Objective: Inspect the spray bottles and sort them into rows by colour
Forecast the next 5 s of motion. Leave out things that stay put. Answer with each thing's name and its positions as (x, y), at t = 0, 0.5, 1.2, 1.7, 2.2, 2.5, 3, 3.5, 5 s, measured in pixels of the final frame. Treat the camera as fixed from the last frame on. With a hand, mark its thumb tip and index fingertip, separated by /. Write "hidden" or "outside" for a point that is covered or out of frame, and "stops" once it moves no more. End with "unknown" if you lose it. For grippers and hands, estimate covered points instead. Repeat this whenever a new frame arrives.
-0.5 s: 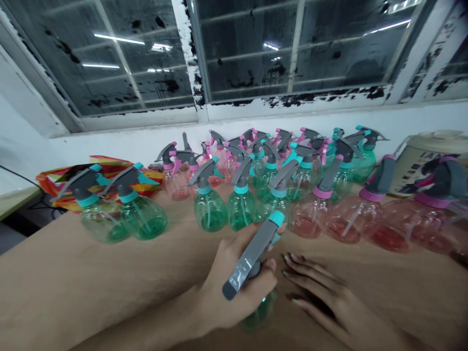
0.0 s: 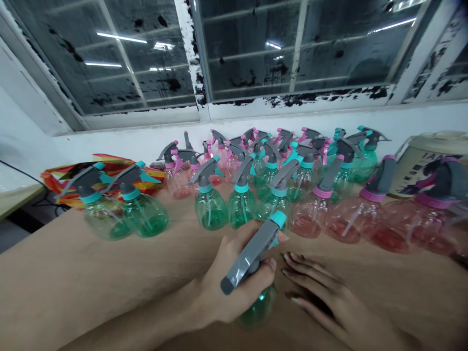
green spray bottle with grey and teal trigger head: (254, 270) (254, 268) (255, 264) (255, 265) (253, 263) (253, 262) (252, 263) (256, 261) hidden
left hand: (271, 263)/(285, 245) (268, 259)/(281, 236) (271, 256)/(275, 229) (274, 253)/(279, 242) unknown

